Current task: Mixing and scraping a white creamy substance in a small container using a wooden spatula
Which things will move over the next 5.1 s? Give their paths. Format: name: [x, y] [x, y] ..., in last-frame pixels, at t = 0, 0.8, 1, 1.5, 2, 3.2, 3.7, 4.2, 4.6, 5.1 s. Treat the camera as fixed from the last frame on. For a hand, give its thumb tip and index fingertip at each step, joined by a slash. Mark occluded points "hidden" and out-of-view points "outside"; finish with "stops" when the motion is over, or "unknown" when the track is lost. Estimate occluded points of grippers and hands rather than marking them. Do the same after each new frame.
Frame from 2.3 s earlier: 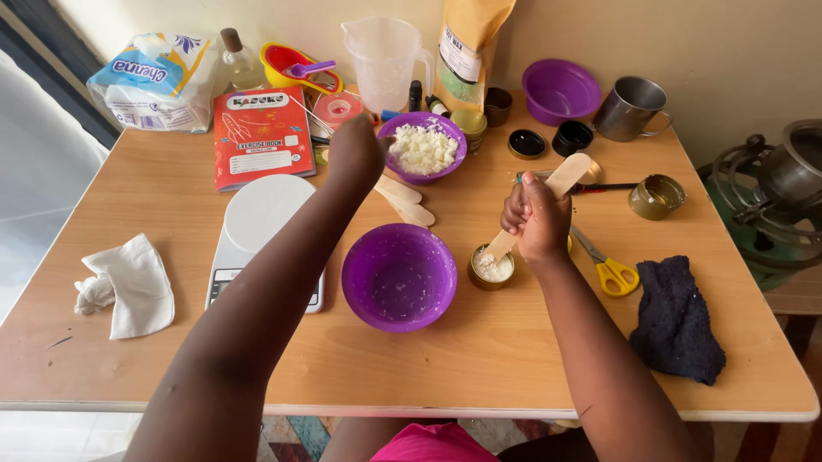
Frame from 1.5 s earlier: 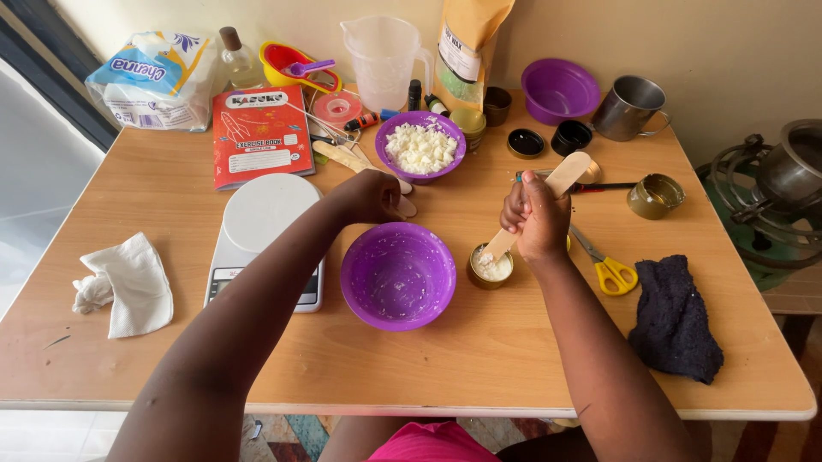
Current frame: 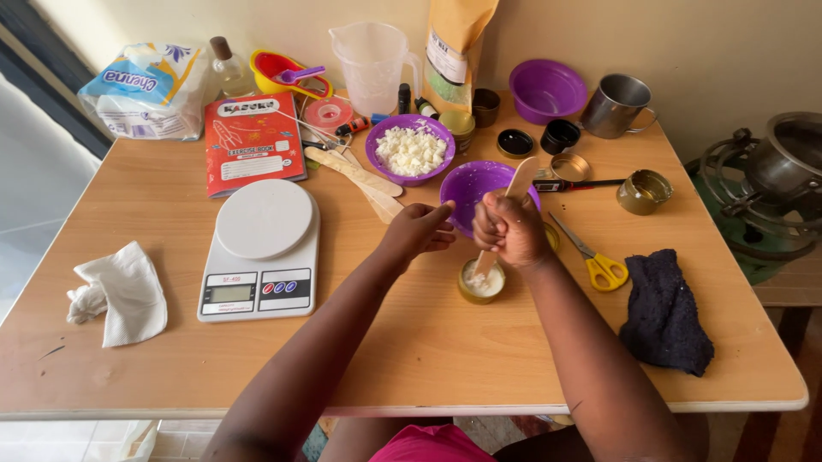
wooden spatula: [505, 217] [495, 216] [488, 218] [494, 214] [495, 211] [494, 213] stops
small gold jar of white cream: [482, 280] [435, 264] [432, 258] [435, 266] [436, 268] [442, 268] [443, 269] stops
left hand: [453, 203]/[442, 215] [452, 308]/[450, 251] [451, 298]/[447, 245] [450, 305]/[451, 251] [446, 300]/[454, 248] [448, 306]/[451, 251] [449, 307]/[454, 251] [446, 308]/[453, 250] [411, 196]/[424, 209] [397, 192]/[395, 181]
right hand: [491, 197]/[506, 229] [506, 187]/[483, 228] [474, 198]/[468, 229] [500, 180]/[482, 222] [505, 177]/[486, 192] [506, 178]/[483, 205] stops

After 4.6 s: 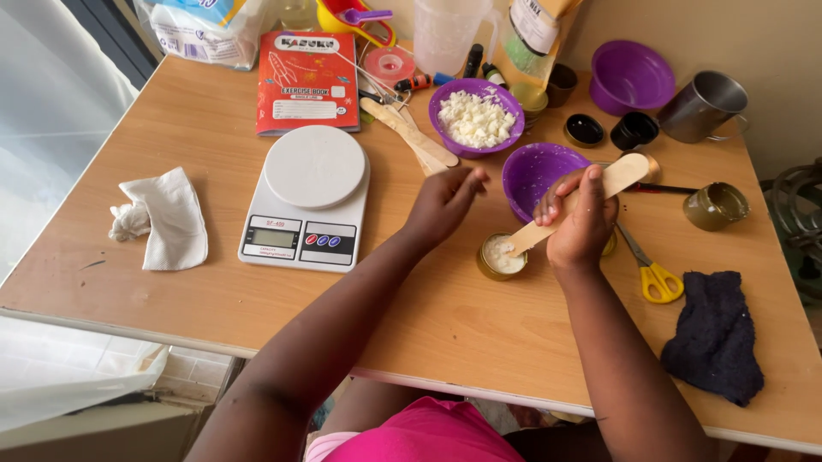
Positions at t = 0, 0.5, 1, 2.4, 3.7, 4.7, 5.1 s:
wooden spatula: [577, 205] [580, 207] [580, 206] [569, 196] [557, 192] [602, 201] [634, 181]
small gold jar of white cream: [502, 257] [502, 257] [502, 257] [497, 246] [496, 240] [503, 197] [553, 146]
left hand: [483, 169]/[490, 185] [455, 161]/[456, 149] [451, 164]/[458, 163] [503, 287]/[507, 227] [496, 283]/[506, 219] [514, 223]/[511, 166] [541, 157]/[568, 114]
right hand: [599, 169]/[561, 193] [602, 168]/[564, 192] [601, 168]/[564, 192] [560, 166]/[534, 186] [545, 168]/[527, 181] [593, 178]/[569, 192] [632, 162]/[616, 159]

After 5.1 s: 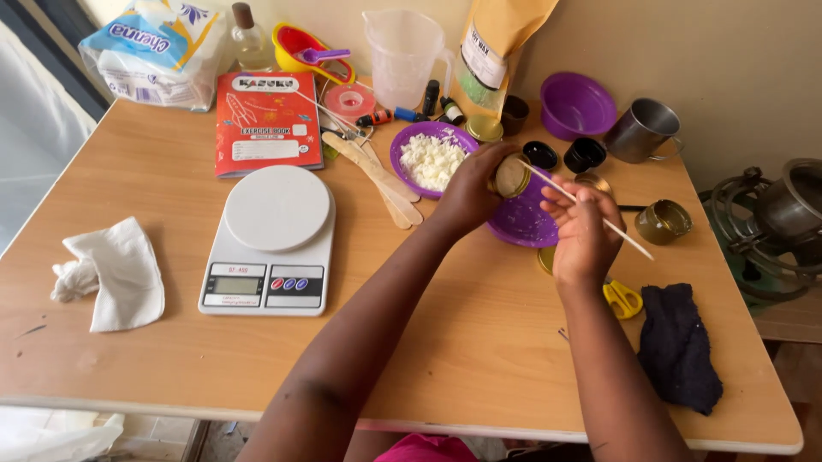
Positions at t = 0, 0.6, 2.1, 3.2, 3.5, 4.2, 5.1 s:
wooden spatula: [586, 209] [586, 227] [594, 233] [602, 234] [609, 222] [542, 223] [520, 229]
small gold jar of white cream: [510, 177] [515, 186] [524, 189] [514, 170] [511, 164] [460, 272] [470, 276]
left hand: [500, 187]/[522, 147] [512, 182]/[535, 162] [513, 188]/[551, 176] [506, 180]/[544, 163] [501, 184]/[512, 138] [455, 311]/[465, 251] [469, 310]/[472, 254]
right hand: [582, 192]/[568, 189] [571, 214]/[561, 212] [571, 213]/[564, 220] [593, 207]/[577, 225] [633, 194]/[600, 208] [522, 195]/[522, 207] [526, 199]/[504, 229]

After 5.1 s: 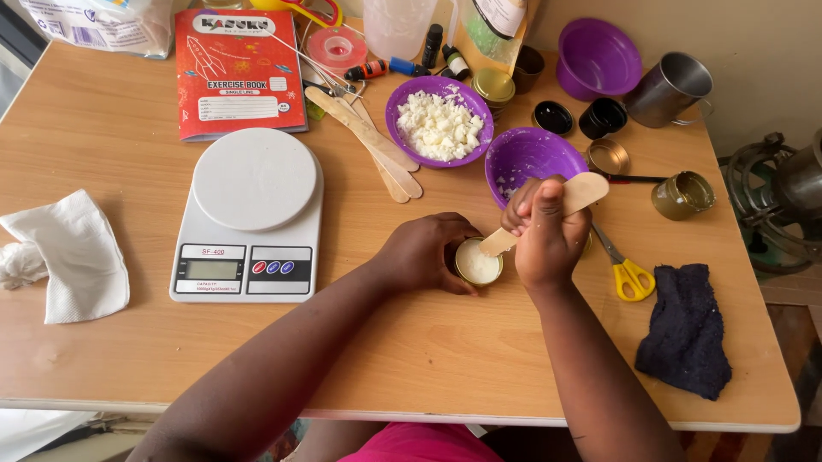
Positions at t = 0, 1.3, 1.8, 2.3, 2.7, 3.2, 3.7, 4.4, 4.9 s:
wooden spatula: [543, 216] [563, 207] [565, 213] [567, 214] [563, 215] [573, 222] [552, 224] [563, 211] [564, 209]
right hand: [554, 181]/[522, 214] [597, 163]/[560, 198] [600, 169]/[562, 203] [607, 170]/[567, 203] [604, 170]/[564, 200] [610, 183]/[567, 216] [568, 183]/[535, 217] [590, 162]/[556, 200] [595, 159]/[560, 196]

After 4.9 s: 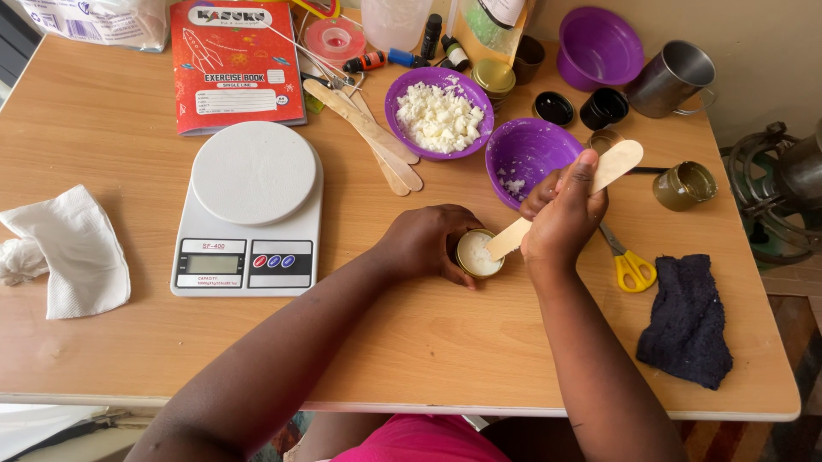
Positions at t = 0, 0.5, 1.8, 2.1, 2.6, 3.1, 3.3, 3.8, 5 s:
wooden spatula: [565, 200] [567, 206] [567, 224] [565, 226] [565, 214] [560, 207] [558, 205] [552, 212] [559, 225]
right hand: [596, 149]/[561, 187] [604, 156]/[567, 192] [596, 189]/[560, 222] [594, 193]/[561, 223] [602, 173]/[567, 209] [601, 167]/[567, 200] [599, 166]/[564, 197] [591, 178]/[557, 208] [593, 192]/[554, 219]

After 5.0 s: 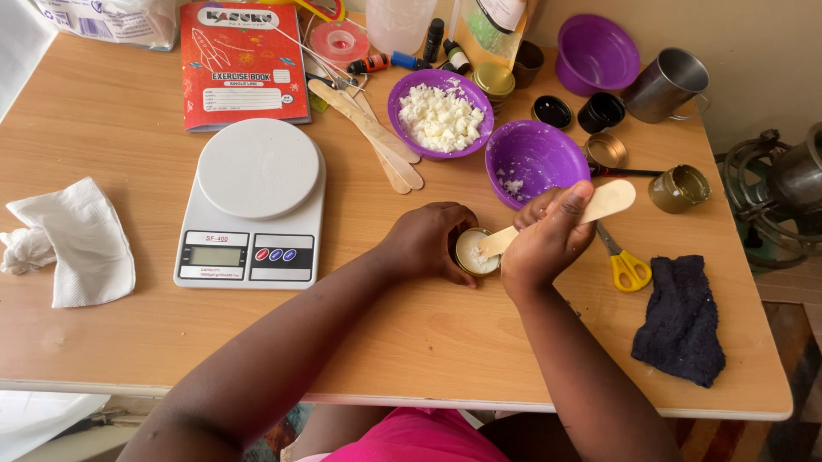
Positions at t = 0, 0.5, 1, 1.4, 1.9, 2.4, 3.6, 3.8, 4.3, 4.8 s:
wooden spatula: [556, 219] [553, 215] [547, 203] [542, 207] [562, 219] [555, 223] [555, 206] [550, 204] [559, 221] [551, 218]
left hand: [475, 289]/[474, 228] [472, 290]/[474, 228] [468, 291]/[475, 227] [462, 285]/[480, 211] [472, 297]/[477, 227] stops
right hand: [589, 187]/[551, 214] [585, 177]/[549, 206] [585, 168]/[549, 196] [577, 179]/[538, 205] [592, 189]/[553, 211] [583, 193]/[546, 218] [593, 170]/[557, 197] [584, 171]/[550, 199] [593, 195]/[555, 215] [585, 189]/[549, 211]

